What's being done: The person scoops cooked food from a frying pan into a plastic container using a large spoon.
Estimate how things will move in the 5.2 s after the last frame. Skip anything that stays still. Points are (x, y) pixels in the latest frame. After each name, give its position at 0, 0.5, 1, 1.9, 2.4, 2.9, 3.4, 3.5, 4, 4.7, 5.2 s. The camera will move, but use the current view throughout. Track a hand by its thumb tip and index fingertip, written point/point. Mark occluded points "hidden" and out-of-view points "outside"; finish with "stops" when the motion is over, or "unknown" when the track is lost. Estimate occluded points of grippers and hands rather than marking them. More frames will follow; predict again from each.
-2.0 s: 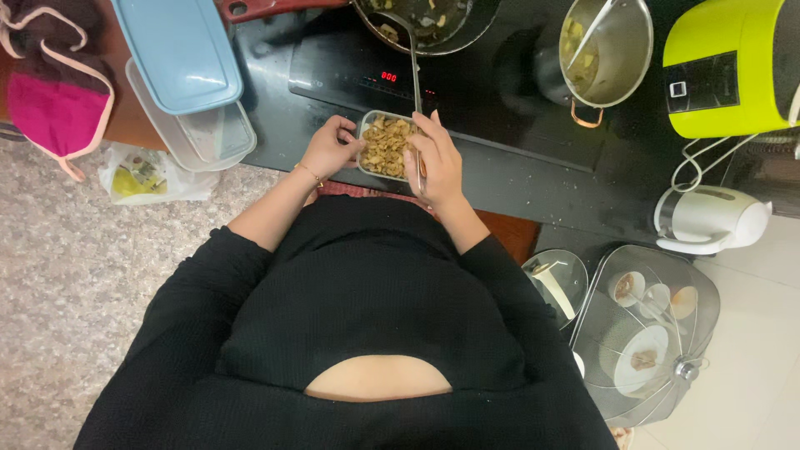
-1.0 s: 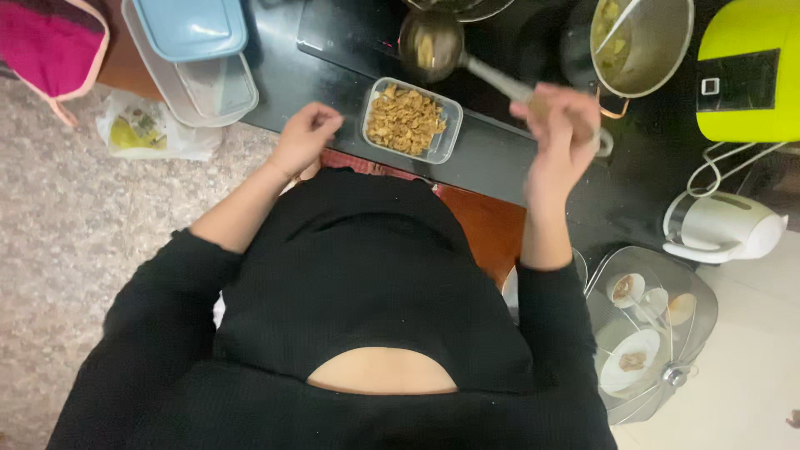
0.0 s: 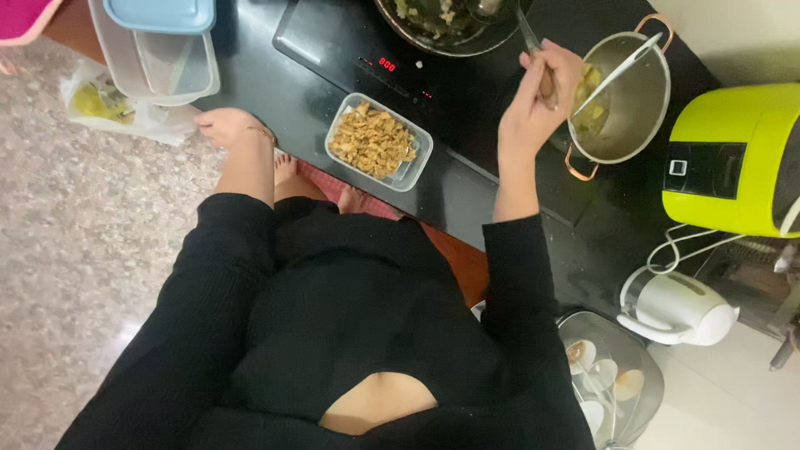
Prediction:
metal ladle with wooden handle: (526, 32) (499, 33) (481, 2) (447, 12) (458, 45) (444, 70) (416, 79) (416, 77) (420, 67) (409, 60) (454, 21)
left hand: (195, 123)/(197, 119) (198, 125)/(205, 121) (202, 125)/(199, 121) (201, 123)/(209, 124) (199, 123)/(205, 122) (199, 121)/(206, 116) (200, 121)/(205, 117) (200, 122)/(206, 118) (204, 121)/(210, 115) (210, 123)/(218, 119) (214, 126)/(212, 126)
right hand: (544, 65)/(535, 57) (511, 48)/(507, 45) (502, 7)/(496, 12) (490, 21)/(480, 27) (482, 80)/(473, 73) (433, 120)/(433, 110) (388, 143)/(393, 131) (386, 143)/(392, 131) (394, 134)/(399, 122) (372, 134)/(380, 121) (502, 37)/(489, 36)

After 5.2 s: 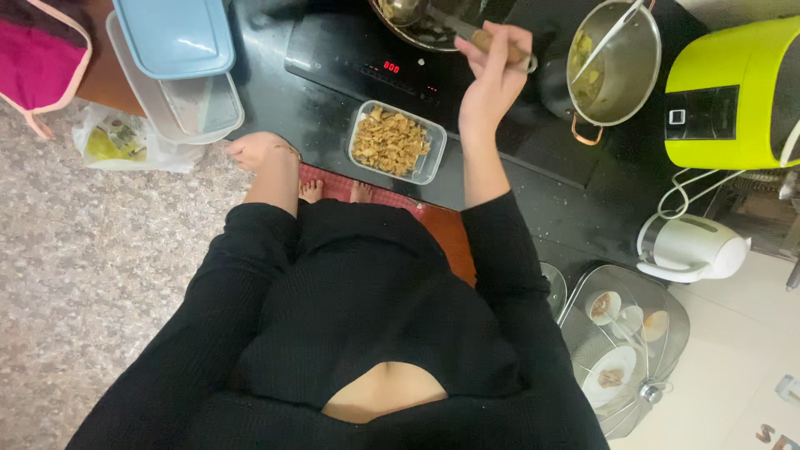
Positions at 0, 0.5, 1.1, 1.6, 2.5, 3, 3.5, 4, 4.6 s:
metal ladle with wooden handle: (455, 26) (488, 44) (450, 153) (573, 20) (489, 25) (490, 34) (491, 49) (478, 63) (452, 72)
right hand: (503, 35)/(489, 35) (555, 65)/(546, 64) (480, 204)/(469, 203) (568, 6)/(570, 7) (543, 31)/(531, 34) (546, 54)/(537, 55) (531, 88)/(521, 83) (500, 117)/(490, 110) (456, 141)/(447, 133)

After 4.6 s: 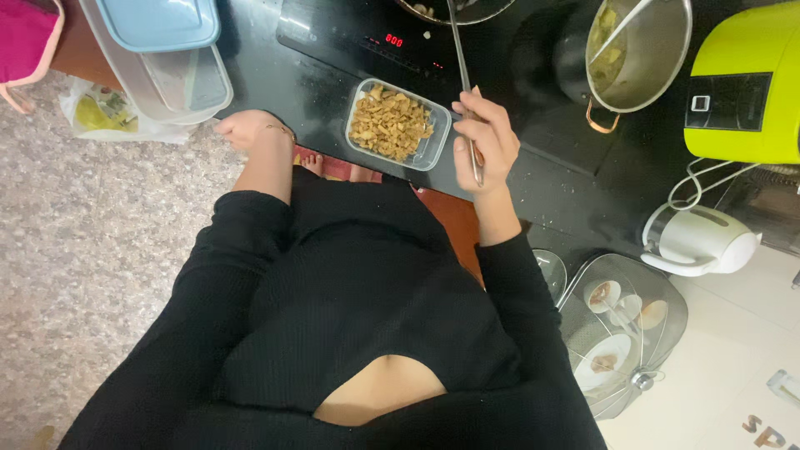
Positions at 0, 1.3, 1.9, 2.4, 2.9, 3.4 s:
metal ladle with wooden handle: (461, 63) (459, 65) (517, 20) (445, 150) (517, 88) outside
right hand: (462, 139)/(454, 128) (459, 144)/(452, 134) (591, 35)/(567, 33) (475, 198)/(462, 196) (607, 105)/(594, 108) outside

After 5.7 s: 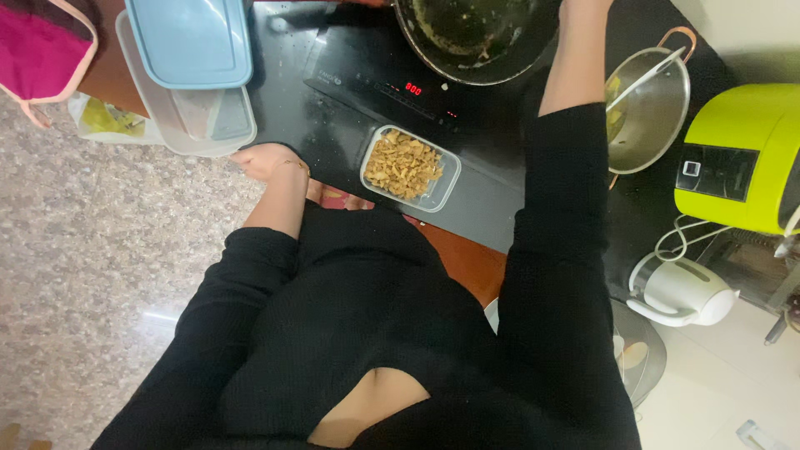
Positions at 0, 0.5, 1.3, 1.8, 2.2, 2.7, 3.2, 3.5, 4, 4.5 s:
metal ladle with wooden handle: hidden hidden (489, 44) (467, 62) (413, 84) (417, 81) (488, 72) (495, 70) (511, 61) (475, 70)

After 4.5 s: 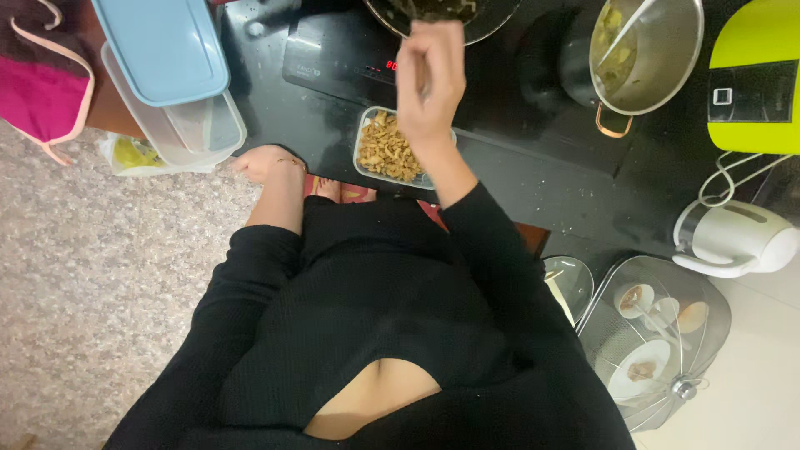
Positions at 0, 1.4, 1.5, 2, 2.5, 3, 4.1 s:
metal ladle with wooden handle: (416, 25) (380, 70) (386, 69) (437, 34) (473, 135) (473, 161) (504, 10)
right hand: (410, 45)/(403, 56) (337, 138)/(350, 126) (351, 130)/(360, 119) (475, 53)/(463, 58) (542, 175)/(523, 181) (498, 234)/(486, 238) (527, 24)/(515, 21)

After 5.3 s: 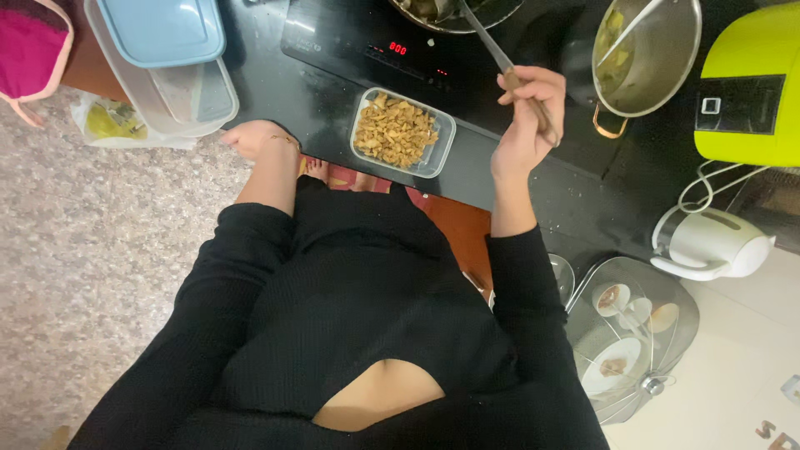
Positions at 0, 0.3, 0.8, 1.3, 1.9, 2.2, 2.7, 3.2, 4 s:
metal ladle with wooden handle: (490, 45) (485, 63) (484, 68) (480, 71) (473, 76) (470, 77) (489, 43) (490, 100) (438, 158)
left hand: (222, 145)/(241, 136) (223, 147)/(245, 133) (221, 145)/(231, 134) (222, 140)/(231, 132) (229, 143)/(232, 135) (225, 144)/(232, 135) (222, 145)/(239, 136) (232, 138)/(241, 127) (237, 131)/(251, 134)
right hand: (527, 94)/(514, 95) (500, 123)/(486, 115) (498, 136)/(487, 132) (492, 145)/(478, 139) (478, 155)/(466, 148) (472, 155)/(463, 149) (526, 81)/(515, 86) (556, 161)/(546, 163) (495, 191)/(492, 184)

